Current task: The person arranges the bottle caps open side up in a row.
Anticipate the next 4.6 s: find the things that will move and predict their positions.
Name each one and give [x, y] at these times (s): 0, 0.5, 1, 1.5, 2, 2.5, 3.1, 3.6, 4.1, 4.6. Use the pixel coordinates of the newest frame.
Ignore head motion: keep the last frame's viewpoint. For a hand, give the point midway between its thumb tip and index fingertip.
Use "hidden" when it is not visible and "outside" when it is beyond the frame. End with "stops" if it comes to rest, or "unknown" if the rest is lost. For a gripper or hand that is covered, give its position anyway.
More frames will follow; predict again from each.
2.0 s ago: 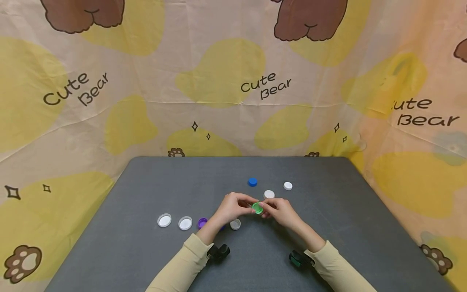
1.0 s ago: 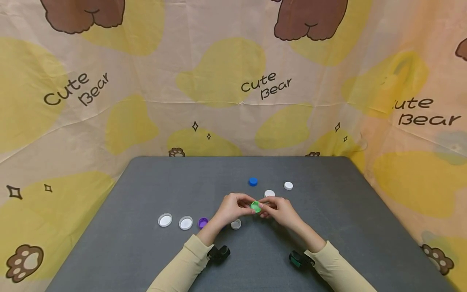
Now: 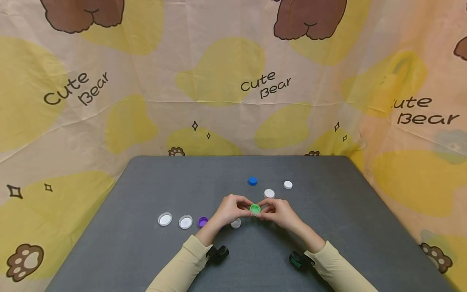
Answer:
green bottle cap: [255, 209] [255, 213] [255, 217] [253, 219] stops
left hand: [252, 211] [252, 215] [251, 219] [250, 221] [250, 222] [250, 222] [251, 218] [252, 206] [259, 196] [263, 193]
right hand: [254, 212] [254, 217] [254, 220] [252, 222] [252, 223] [252, 223] [257, 218] [264, 206] [272, 196] [270, 195]

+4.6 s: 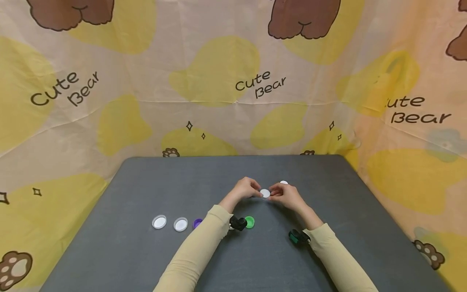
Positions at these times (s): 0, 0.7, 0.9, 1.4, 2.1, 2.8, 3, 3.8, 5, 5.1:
large white bottle cap: [265, 194] [264, 194] [264, 194] [264, 195] [265, 198] [265, 201] stops
left hand: [259, 193] [259, 196] [259, 196] [259, 197] [260, 200] [260, 203] stops
right hand: [266, 195] [264, 197] [263, 197] [263, 198] [263, 201] [263, 205] stops

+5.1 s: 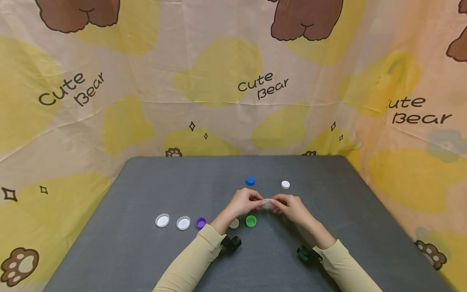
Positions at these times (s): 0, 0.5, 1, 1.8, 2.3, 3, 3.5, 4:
left hand: [263, 203] [262, 205] [264, 203] [264, 206] [264, 207] [264, 210] [264, 213] [265, 216]
right hand: [267, 204] [267, 204] [267, 204] [267, 202] [266, 205] [265, 210] [266, 213] [267, 216]

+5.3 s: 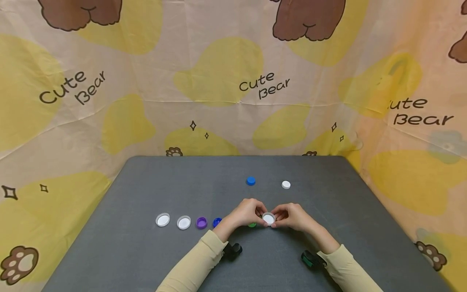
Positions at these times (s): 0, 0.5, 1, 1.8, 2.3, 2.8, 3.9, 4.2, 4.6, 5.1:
left hand: [265, 221] [265, 222] [265, 222] [263, 213] [255, 194] [247, 183] [247, 182] [247, 182] [249, 181] [253, 181]
right hand: [269, 221] [269, 222] [269, 222] [271, 214] [266, 194] [260, 182] [251, 182] [250, 182] [252, 181] [255, 181]

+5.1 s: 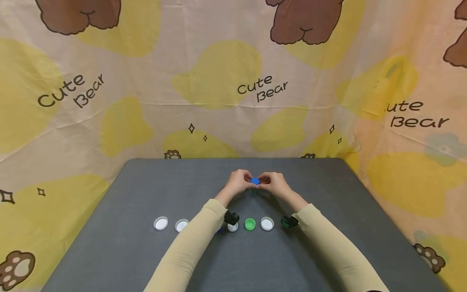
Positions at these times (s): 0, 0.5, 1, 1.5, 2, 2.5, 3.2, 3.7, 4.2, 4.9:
light blue bottle cap: [255, 181] [260, 188] [264, 194] [270, 199] [273, 203] [276, 206] [281, 210] [283, 212] stops
left hand: [252, 183] [257, 190] [262, 197] [267, 203] [271, 207] [274, 208] [278, 209] [280, 210] [281, 214] [281, 217]
right hand: [253, 184] [258, 190] [263, 198] [268, 203] [272, 206] [276, 207] [282, 211] [283, 213] [283, 214] [284, 216]

